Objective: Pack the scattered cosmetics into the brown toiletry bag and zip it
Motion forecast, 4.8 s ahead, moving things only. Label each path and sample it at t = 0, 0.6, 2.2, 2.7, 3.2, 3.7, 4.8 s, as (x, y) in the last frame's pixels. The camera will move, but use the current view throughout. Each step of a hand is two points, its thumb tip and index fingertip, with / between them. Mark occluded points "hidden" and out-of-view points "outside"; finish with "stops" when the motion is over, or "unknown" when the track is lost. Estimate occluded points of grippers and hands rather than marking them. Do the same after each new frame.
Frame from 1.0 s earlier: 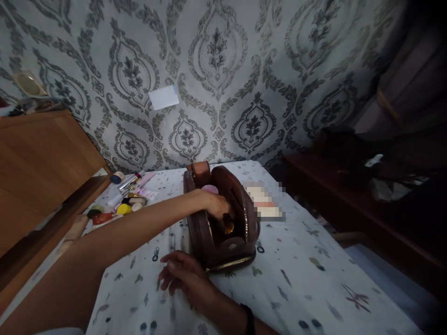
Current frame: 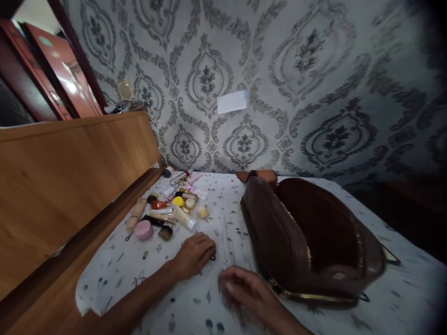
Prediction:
left hand: (213, 248)/(216, 253) (181, 221)/(186, 222) (162, 205)/(166, 203) (178, 201)/(178, 196) (177, 206)/(180, 198) (176, 192)/(175, 191) (172, 172)/(169, 170)
right hand: (225, 282)/(220, 281) (191, 225)/(192, 218) (192, 222)/(188, 225) stops

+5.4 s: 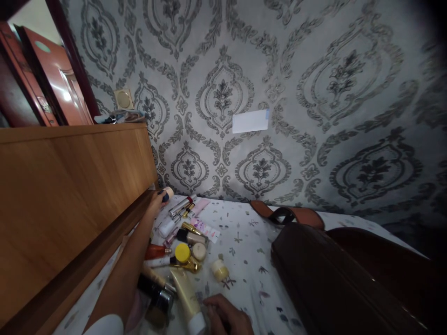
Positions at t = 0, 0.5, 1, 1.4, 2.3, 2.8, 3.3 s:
peach jar with navy lid: (167, 195) (170, 195) (179, 207) (196, 234) (245, 323) (243, 323) outside
left hand: (165, 189)/(164, 189) (171, 197)/(167, 191) (177, 208)/(178, 196) (192, 235)/(195, 214) (232, 290)/(239, 277) (228, 288)/(239, 278) outside/(244, 282)

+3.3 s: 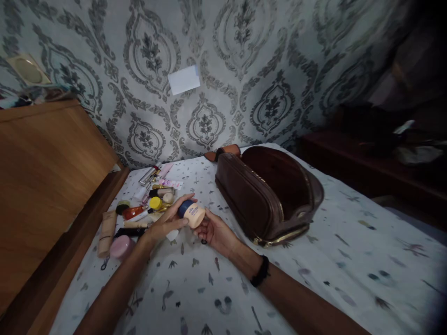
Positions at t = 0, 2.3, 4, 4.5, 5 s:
peach jar with navy lid: (191, 213) (288, 190) hidden hidden hidden
left hand: (188, 220)/(193, 195) (288, 188)/(288, 190) unknown
right hand: (203, 207)/(195, 217) (224, 230)/(206, 239) (228, 246)/(206, 249) stops

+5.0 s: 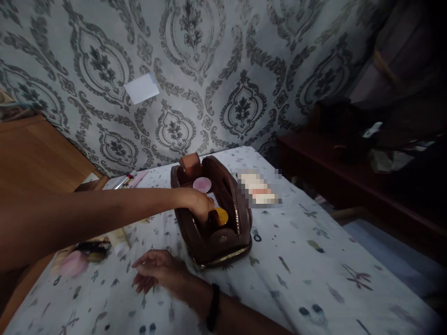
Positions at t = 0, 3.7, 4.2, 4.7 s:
left hand: (199, 232)/(201, 223) (195, 233)/(198, 233) (210, 210)/(207, 211) (208, 208)/(214, 213)

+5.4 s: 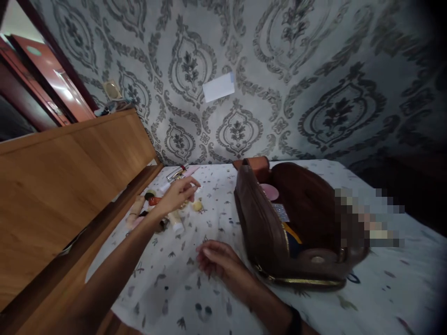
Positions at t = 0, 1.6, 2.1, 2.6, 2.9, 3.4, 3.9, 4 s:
small pink jar: (141, 230) (141, 230) (150, 227) (160, 224) (187, 230) (192, 220) (191, 222) (191, 218)
left hand: (197, 188)/(199, 189) (171, 201)/(171, 194) unknown
right hand: (202, 249)/(199, 254) (183, 231)/(187, 234) (185, 234)/(188, 236) (187, 231)/(189, 237) (193, 226)/(198, 240) (196, 223)/(198, 214) (197, 222)/(196, 215) (199, 221)/(197, 216)

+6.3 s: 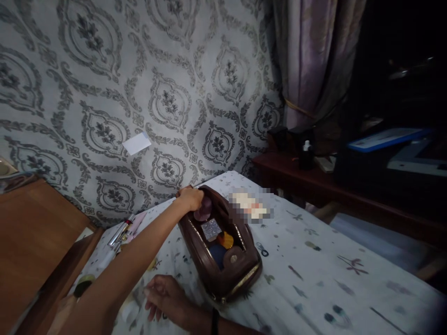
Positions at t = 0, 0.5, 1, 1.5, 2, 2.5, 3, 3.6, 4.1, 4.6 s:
small jar with yellow lid: (114, 274) (114, 274) (114, 274) (113, 275) (107, 275) (129, 284) (137, 283) (144, 280) (146, 237) (191, 205)
left hand: (205, 204)/(202, 200) (161, 208)/(165, 202) (107, 272)/(115, 264) (121, 274)/(118, 262) (113, 272)/(111, 262) (127, 274)/(138, 273) (140, 286)/(144, 267) (143, 282)/(147, 269) (145, 239)/(145, 228) (192, 205)/(194, 198)
right hand: (139, 289)/(146, 294) (138, 289)/(143, 298) (138, 293)/(140, 295) (136, 295)/(140, 296) (135, 294)/(139, 296) (136, 293)/(143, 274) (138, 291)/(145, 272) (142, 294)/(147, 274) (143, 291)/(150, 273) (143, 288)/(148, 278)

